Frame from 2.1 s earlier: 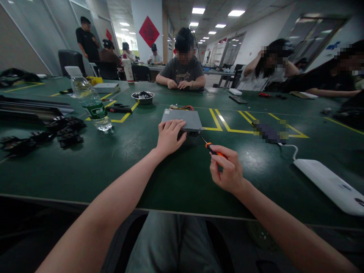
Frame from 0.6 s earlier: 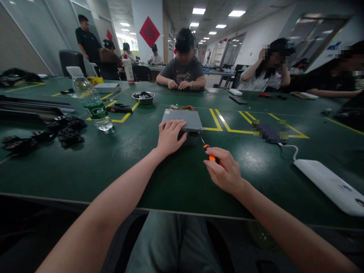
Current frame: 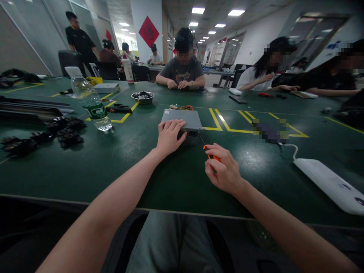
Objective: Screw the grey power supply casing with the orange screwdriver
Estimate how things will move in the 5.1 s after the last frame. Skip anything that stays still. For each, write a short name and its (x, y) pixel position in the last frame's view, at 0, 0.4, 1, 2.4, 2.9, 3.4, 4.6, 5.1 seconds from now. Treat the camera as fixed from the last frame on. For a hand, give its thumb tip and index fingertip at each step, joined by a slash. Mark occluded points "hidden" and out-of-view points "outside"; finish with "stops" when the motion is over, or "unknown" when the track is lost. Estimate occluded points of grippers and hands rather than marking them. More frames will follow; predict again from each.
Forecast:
orange and black screwdriver: (208, 152) (209, 153) (211, 153) (209, 155) (209, 154) (208, 155) (201, 158) (198, 155)
right hand: (207, 164)/(205, 165) (207, 164)/(206, 162) (208, 162)/(210, 161) (206, 165)/(208, 161) (207, 164)/(209, 162) (207, 165)/(207, 167) (202, 170)/(198, 169) (199, 167)/(195, 165)

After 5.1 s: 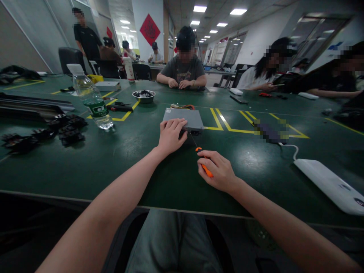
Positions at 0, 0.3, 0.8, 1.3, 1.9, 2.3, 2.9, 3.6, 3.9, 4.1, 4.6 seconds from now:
orange and black screwdriver: (200, 154) (199, 155) (197, 155) (196, 155) (195, 149) (197, 147) (200, 146) (202, 146) (203, 146) (203, 146) (201, 148)
right hand: (201, 166)/(197, 164) (199, 165)/(195, 164) (198, 168)/(193, 166) (199, 168)/(191, 165) (190, 162)/(194, 156) (194, 159)/(192, 156) (200, 156)/(197, 152) (202, 155)/(201, 150) (203, 154)/(203, 152) (203, 154)/(202, 153) (198, 158)/(201, 157)

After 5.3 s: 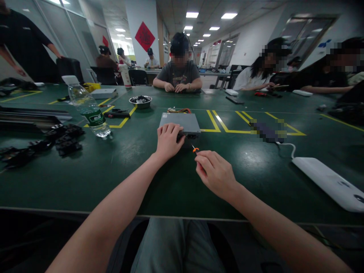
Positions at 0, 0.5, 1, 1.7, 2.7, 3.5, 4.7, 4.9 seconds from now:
orange and black screwdriver: (197, 153) (198, 154) (198, 155) (212, 155) (217, 148) (208, 152) (210, 153) (211, 153)
right hand: (200, 162)/(195, 161) (199, 162)/(198, 158) (197, 162)/(198, 156) (213, 162)/(212, 164) (219, 151)/(223, 150) (205, 161)/(206, 159) (207, 162)/(210, 161) (207, 159)/(213, 154)

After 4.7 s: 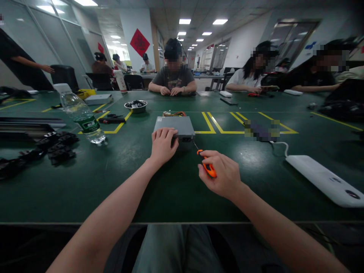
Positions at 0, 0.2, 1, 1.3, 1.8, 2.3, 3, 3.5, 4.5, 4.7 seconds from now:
orange and black screwdriver: (203, 156) (204, 156) (202, 158) (198, 159) (196, 159) (197, 162) (192, 162) (190, 162) (180, 163) (173, 164)
left hand: (176, 139)/(178, 133) (176, 139)/(177, 134) (175, 139)/(177, 134) (181, 141)/(181, 140) (202, 153)/(201, 161) (197, 158)/(201, 161) (191, 159)/(197, 159) (189, 156)/(192, 159) (179, 157)/(183, 159) (175, 156)/(178, 160)
right hand: (200, 165)/(204, 164) (200, 162)/(206, 157) (200, 164)/(203, 161) (198, 168)/(198, 166) (196, 181)/(195, 151) (186, 117)/(185, 114) (182, 123)/(186, 114) (192, 137)/(187, 129) stops

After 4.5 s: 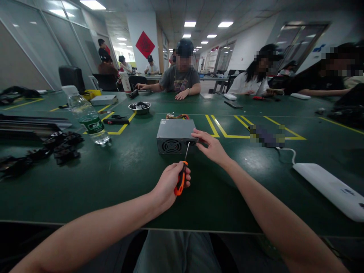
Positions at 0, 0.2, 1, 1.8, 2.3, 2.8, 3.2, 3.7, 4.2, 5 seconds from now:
right hand: (199, 144)/(191, 135) (198, 144)/(190, 135) (193, 143)/(189, 136) (187, 144)/(188, 137) stops

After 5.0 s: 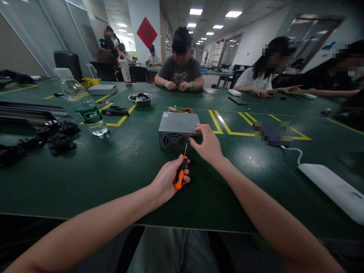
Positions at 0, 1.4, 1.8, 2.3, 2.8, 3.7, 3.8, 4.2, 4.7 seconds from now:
orange and black screwdriver: (183, 163) (185, 164) (193, 164) (192, 164) (197, 165) stops
left hand: (184, 157)/(189, 161) (184, 160)/(189, 164) (194, 160)/(197, 164) (194, 160)/(196, 163) (197, 159)/(205, 161) (194, 161)/(201, 161) (196, 160)/(201, 162) (198, 162)/(205, 164) (201, 164)/(200, 165)
right hand: (192, 139)/(194, 132) (198, 136)/(195, 131) (203, 132)/(195, 130) (203, 132)/(195, 130) (205, 132)/(196, 130) (204, 136)/(195, 130) stops

